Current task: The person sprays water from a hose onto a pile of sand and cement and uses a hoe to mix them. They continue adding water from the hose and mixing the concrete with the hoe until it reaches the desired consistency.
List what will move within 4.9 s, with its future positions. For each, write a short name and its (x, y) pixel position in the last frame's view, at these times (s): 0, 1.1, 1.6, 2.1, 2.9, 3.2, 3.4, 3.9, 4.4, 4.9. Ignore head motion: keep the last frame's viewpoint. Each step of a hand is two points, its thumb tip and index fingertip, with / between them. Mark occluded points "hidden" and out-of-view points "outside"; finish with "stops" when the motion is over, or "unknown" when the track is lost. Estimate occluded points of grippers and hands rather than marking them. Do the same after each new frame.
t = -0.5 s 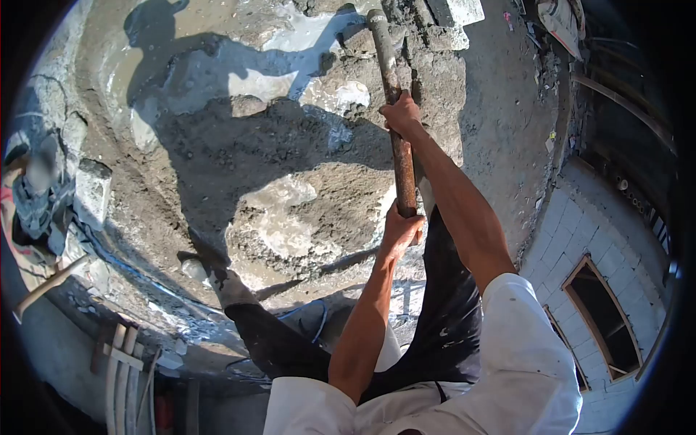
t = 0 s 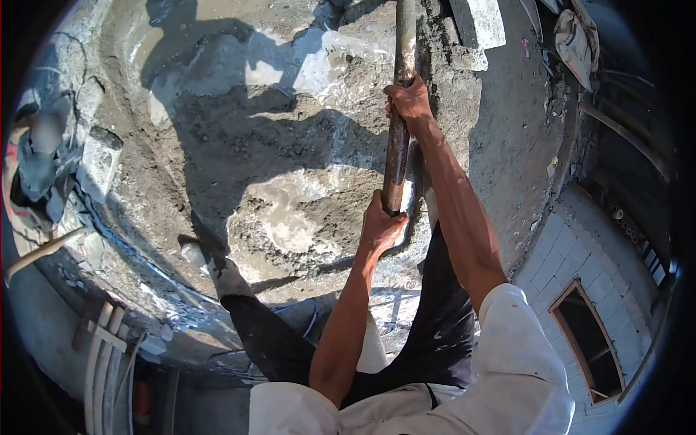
long-handled hoe: (405, 74) (282, 181) outside (318, 129) (342, 161) (202, 141) (232, 182) (147, 174) (195, 196) (220, 242)
left hand: (407, 216)/(395, 205) (347, 293)/(337, 286) (313, 117)/(296, 112) (354, 250)/(342, 242) (362, 289)/(348, 278) (268, 236)/(259, 229) (300, 277)/(292, 269) (208, 256)/(204, 251) (263, 303)/(254, 292) (285, 324)/(279, 320)
right hand: (387, 94)/(396, 95) (282, 205)/(294, 187) (247, 36)/(264, 3) (302, 170)/(313, 166) (319, 182)/(329, 174) (185, 134)/(193, 125) (225, 192)/(233, 180) (141, 164)/(146, 161) (185, 211)/(190, 200) (217, 248)/(223, 235)

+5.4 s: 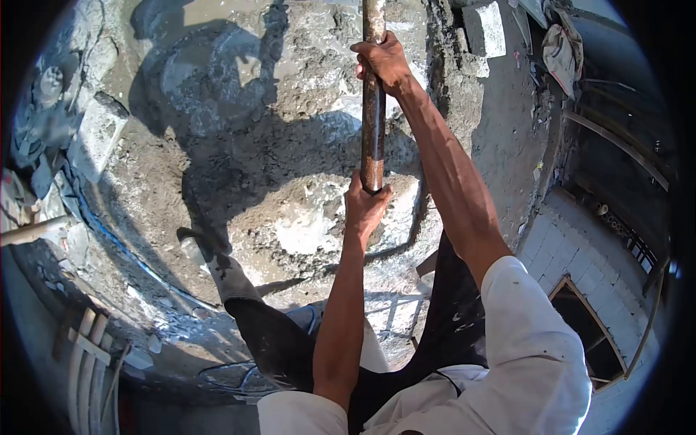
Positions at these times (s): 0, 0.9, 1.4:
long-handled hoe: (374, 43) (418, 153) (366, 140)
left hand: (390, 184)/(373, 178) (432, 253)/(421, 248) (390, 277)/(376, 276)
right hand: (352, 48)/(364, 44) (407, 151)/(418, 146) (351, 166)/(358, 160)

